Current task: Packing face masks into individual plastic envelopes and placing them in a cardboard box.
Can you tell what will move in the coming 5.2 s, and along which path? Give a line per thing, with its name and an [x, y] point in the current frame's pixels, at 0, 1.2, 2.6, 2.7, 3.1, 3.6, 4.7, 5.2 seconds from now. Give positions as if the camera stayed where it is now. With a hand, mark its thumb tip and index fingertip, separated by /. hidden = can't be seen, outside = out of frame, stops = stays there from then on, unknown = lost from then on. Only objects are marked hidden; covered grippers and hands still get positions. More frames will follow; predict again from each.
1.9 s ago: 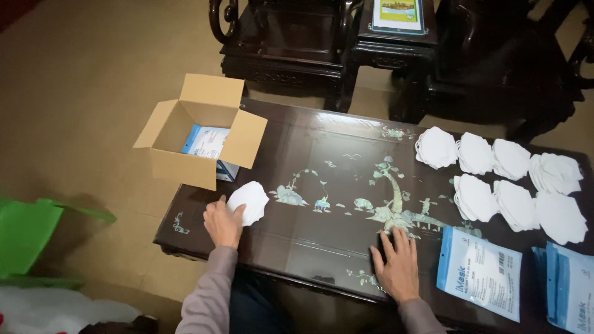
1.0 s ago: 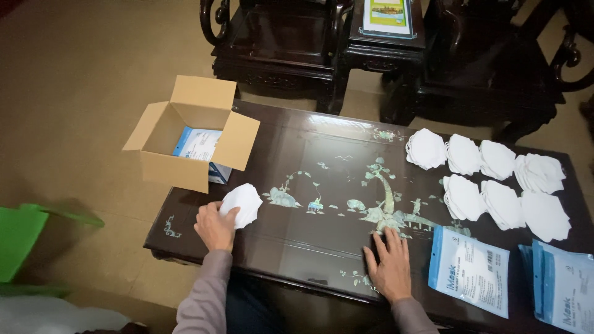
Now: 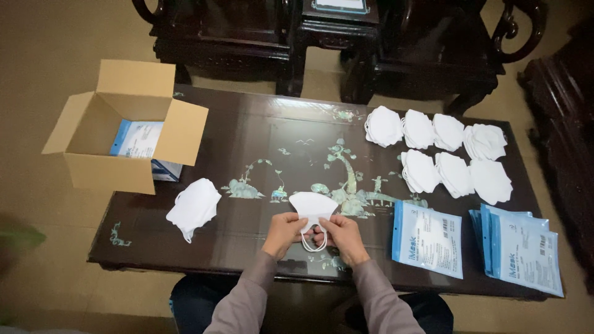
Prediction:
white folded face mask: [313, 208] [309, 225] [337, 235] [337, 238] hidden hidden hidden hidden
blue and white plastic mask envelope: [428, 238] [428, 238] [364, 227] [363, 225] [335, 235] [331, 231] [381, 231] [428, 239]
left hand: [307, 220]/[304, 219] [306, 221]/[310, 220] [338, 226]/[348, 234] [333, 221]/[350, 228] [332, 229]/[338, 230] [321, 225]/[320, 226] [288, 224]/[281, 204] [287, 226]/[279, 205]
right hand: [320, 221]/[319, 223] [386, 221]/[401, 214] [347, 240]/[353, 239] [346, 241]/[352, 245] [341, 245]/[349, 238] [357, 234]/[356, 225] [376, 235]/[381, 216] [382, 235]/[387, 214]

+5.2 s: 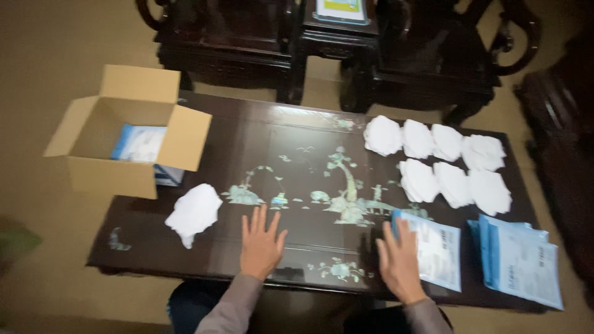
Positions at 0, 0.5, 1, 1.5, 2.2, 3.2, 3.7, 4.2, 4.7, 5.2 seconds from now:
white folded face mask: [195, 211] [195, 211] [195, 211] [191, 212] [310, 224] [304, 241] [307, 238] [322, 244] [337, 247] [340, 242]
blue and white plastic mask envelope: [427, 250] [426, 253] [426, 253] [426, 253] [426, 253] [426, 253] [425, 248] [401, 245] [369, 235] [360, 238]
left hand: [285, 234]/[278, 212] [243, 210]/[238, 198] [191, 220]/[172, 205] [189, 221]/[168, 204] [304, 222]/[301, 224] [285, 219]/[304, 218] [305, 233]/[308, 232] [321, 240]/[324, 240] [336, 242]/[336, 252] [336, 226]/[358, 231]
right hand: [380, 245]/[386, 224] [330, 243]/[337, 222] [330, 243]/[337, 223] [330, 242]/[337, 223] [318, 234]/[318, 234] [316, 236]/[320, 234] [395, 243]/[416, 235] [377, 249]/[382, 253] [356, 246]/[359, 240] [344, 255]/[348, 257]

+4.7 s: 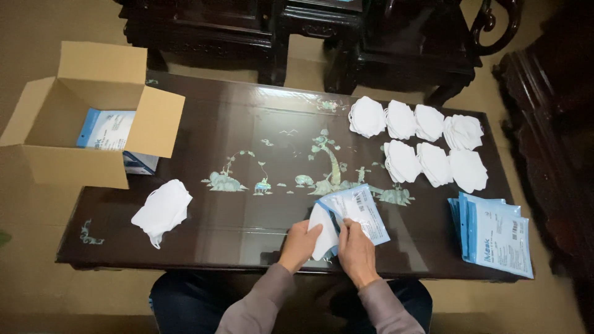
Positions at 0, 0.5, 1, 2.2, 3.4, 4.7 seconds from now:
blue and white plastic mask envelope: [354, 217] [345, 220] [325, 225] [322, 222] [423, 232] [423, 232]
left hand: [320, 226]/[321, 235] [320, 209]/[342, 214] [316, 221]/[323, 217] [305, 226]/[304, 208] [237, 208]/[235, 196] [165, 214]/[143, 208]
right hand: [341, 228]/[344, 222] [329, 238]/[333, 239] [357, 221]/[359, 215] [320, 227]/[326, 208] [315, 225]/[325, 204] [314, 223]/[323, 203]

